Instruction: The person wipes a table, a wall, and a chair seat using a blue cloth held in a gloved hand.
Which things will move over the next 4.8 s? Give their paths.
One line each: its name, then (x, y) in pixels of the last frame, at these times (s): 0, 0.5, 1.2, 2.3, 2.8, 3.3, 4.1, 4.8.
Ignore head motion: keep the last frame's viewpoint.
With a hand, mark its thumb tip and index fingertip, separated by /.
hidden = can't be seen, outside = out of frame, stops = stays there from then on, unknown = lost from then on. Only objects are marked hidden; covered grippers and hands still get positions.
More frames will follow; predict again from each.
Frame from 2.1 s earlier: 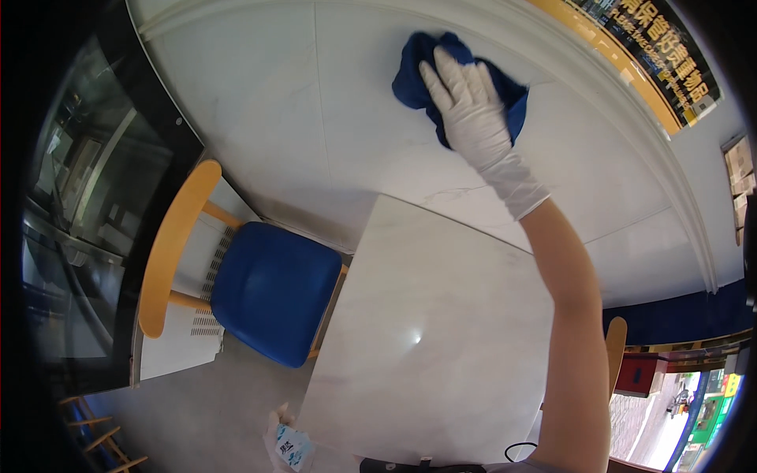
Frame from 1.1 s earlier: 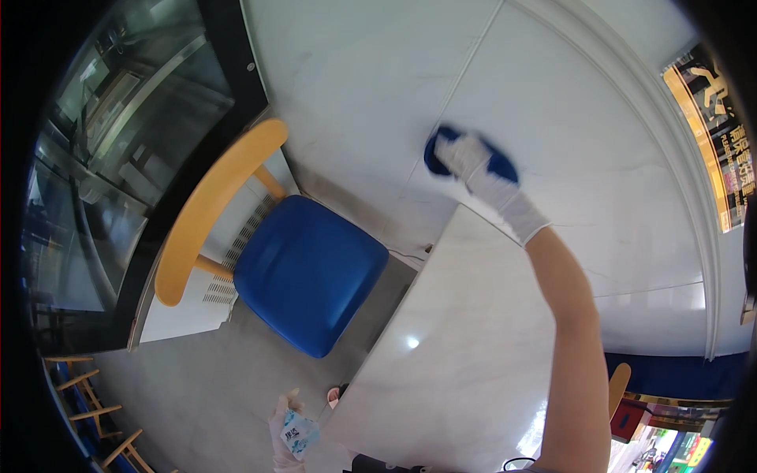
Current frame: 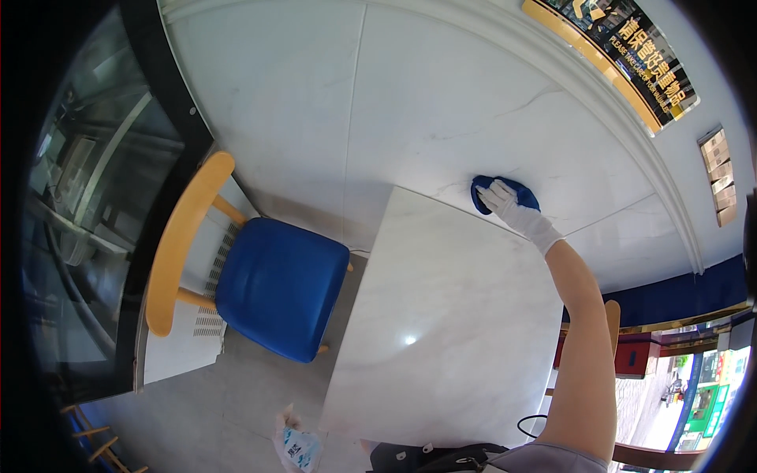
blue cleaning cloth: (505, 196) (401, 209) (518, 251) (414, 233) (420, 218) (390, 257) (375, 289) (429, 275)
clear spray bottle with blue label: (299, 446) (303, 450) (321, 452) (301, 455) (305, 455) (299, 461) outside outside
left hand: (285, 418)/(293, 410) (285, 420)/(299, 414) (321, 415)/(325, 407) (294, 425)/(297, 416) (288, 427)/(292, 417) (299, 435)/(294, 422) (294, 467)/(295, 458) (255, 459)/(267, 451)
right hand: (498, 189)/(478, 181) (393, 220)/(391, 198) (528, 236)/(532, 240) (422, 230)/(422, 221) (419, 225)/(416, 208) (407, 254)/(402, 236) (329, 322)/(344, 315) (408, 303)/(408, 284)

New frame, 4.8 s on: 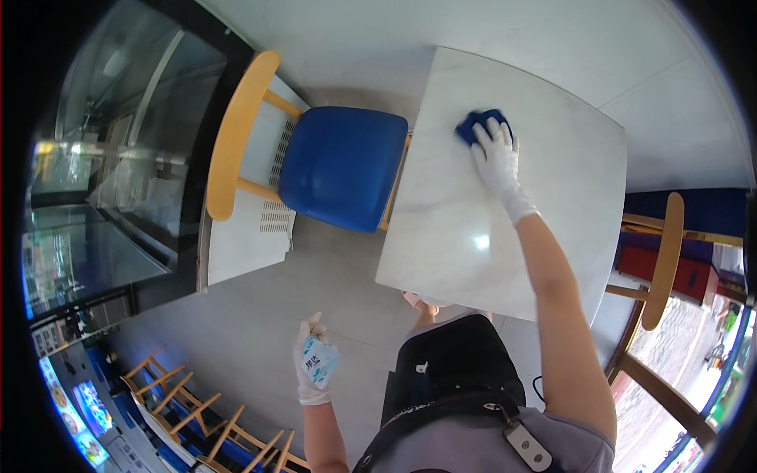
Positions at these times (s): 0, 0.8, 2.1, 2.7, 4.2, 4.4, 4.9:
blue cleaning cloth: (483, 128) (430, 230) (612, 255) (559, 223) (605, 198) (575, 177) (531, 250)
clear spray bottle with blue label: (318, 359) (335, 338) (487, 363) (493, 357) hidden hidden (501, 367)
left hand: (306, 326)/(320, 319) (324, 301)/(339, 296) (499, 326)/(496, 340) (491, 323)/(495, 338) (482, 327)/(487, 342) (481, 328)/(486, 344) (492, 333)/(498, 349)
right hand: (465, 156)/(463, 138) (438, 257)/(430, 237) (611, 256)/(612, 251) (566, 225)/(566, 218) (604, 194)/(603, 196) (570, 170)/(569, 169) (530, 268)/(524, 259)

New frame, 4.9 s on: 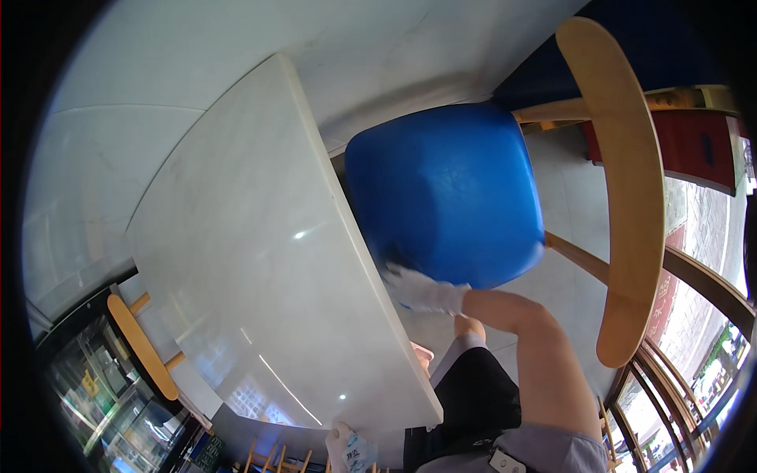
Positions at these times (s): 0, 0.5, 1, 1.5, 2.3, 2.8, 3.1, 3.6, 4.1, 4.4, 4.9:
blue cleaning cloth: (394, 265) (453, 182) (411, 143) (532, 227) (482, 252) (440, 332) (378, 261) (293, 80) (304, 360) (287, 371) (223, 310)
clear spray bottle with blue label: (357, 451) (357, 449) (351, 444) (348, 445) (363, 438) (367, 434) (369, 434) (376, 428) (349, 446) (331, 460) (268, 433)
left hand: (340, 419)/(357, 430) (335, 420)/(352, 429) (338, 415)/(349, 422) (345, 423)/(349, 428) (340, 410)/(352, 428) (345, 404)/(357, 426) (344, 403)/(360, 424) (355, 402)/(368, 413) (335, 431)/(343, 432) (318, 448)/(324, 453) (250, 422)/(257, 420)
right hand: (400, 292)/(387, 285) (433, 213)/(419, 198) (416, 156)/(408, 142) (526, 234)/(539, 222) (475, 261)/(476, 242) (436, 356)/(444, 317) (388, 290)/(371, 267) (295, 116)/(279, 92) (328, 382)/(306, 374) (303, 384)/(285, 377) (232, 317)/(217, 309)

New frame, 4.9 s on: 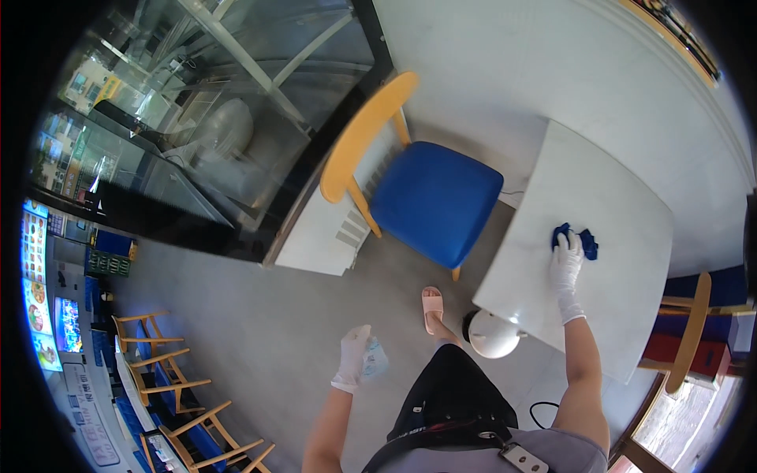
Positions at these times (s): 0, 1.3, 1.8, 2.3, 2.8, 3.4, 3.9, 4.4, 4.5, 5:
blue cleaning cloth: (574, 241) (375, 205) (383, 183) (452, 172) (475, 224) (447, 258) (488, 188) (486, 189) (471, 183) (468, 170)
clear spray bottle with blue label: (373, 357) (318, 252) (317, 251) (305, 264) (302, 254) (312, 243) (313, 247) stops
left hand: (368, 329)/(372, 333) (306, 237)/(307, 231) (301, 231)/(299, 227) (294, 240)/(291, 241) (295, 220)/(293, 217) (304, 211)/(301, 210) (302, 216)/(295, 216) (305, 216)/(296, 217) (301, 219)/(292, 220) (303, 220)/(291, 223)
right hand: (556, 248)/(559, 234) (380, 194)/(378, 188) (386, 186)/(386, 177) (464, 168)/(472, 167) (479, 235)/(494, 231) (430, 264)/(437, 255) (480, 188)/(488, 182) (475, 189)/(482, 182) (452, 192)/(460, 185) (455, 173)/(460, 168)

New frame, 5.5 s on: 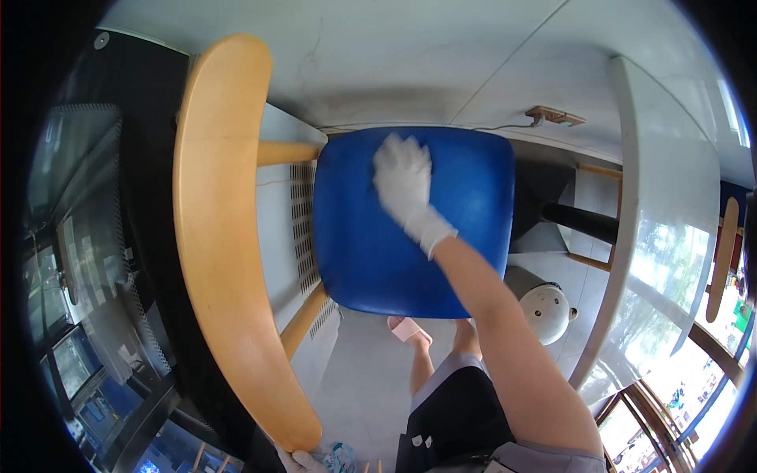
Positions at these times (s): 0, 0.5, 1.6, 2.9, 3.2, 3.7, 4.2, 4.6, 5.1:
blue cleaning cloth: (400, 163) (457, 142) (321, 226) (449, 155) (372, 216) (494, 216) (469, 298) (363, 286) (506, 281)
clear spray bottle with blue label: (338, 458) (344, 458) (343, 459) (334, 454) (331, 452) (331, 450) (338, 448) (339, 445) (323, 435)
left hand: (292, 447)/(276, 434) (304, 446)/(283, 433) (293, 454)/(284, 436) (277, 440)/(272, 424) (276, 441)/(270, 424) (277, 438)/(267, 421) (289, 438)/(281, 411) (291, 434)/(283, 410) (282, 421)/(281, 402)
right hand: (381, 188)/(382, 173) (442, 150)/(446, 139) (319, 241)/(316, 235) (428, 164)/(427, 155) (376, 219)/(374, 215) (487, 215)/(500, 202) (472, 293)/(471, 296) (338, 293)/(346, 283) (511, 270)/(508, 271)

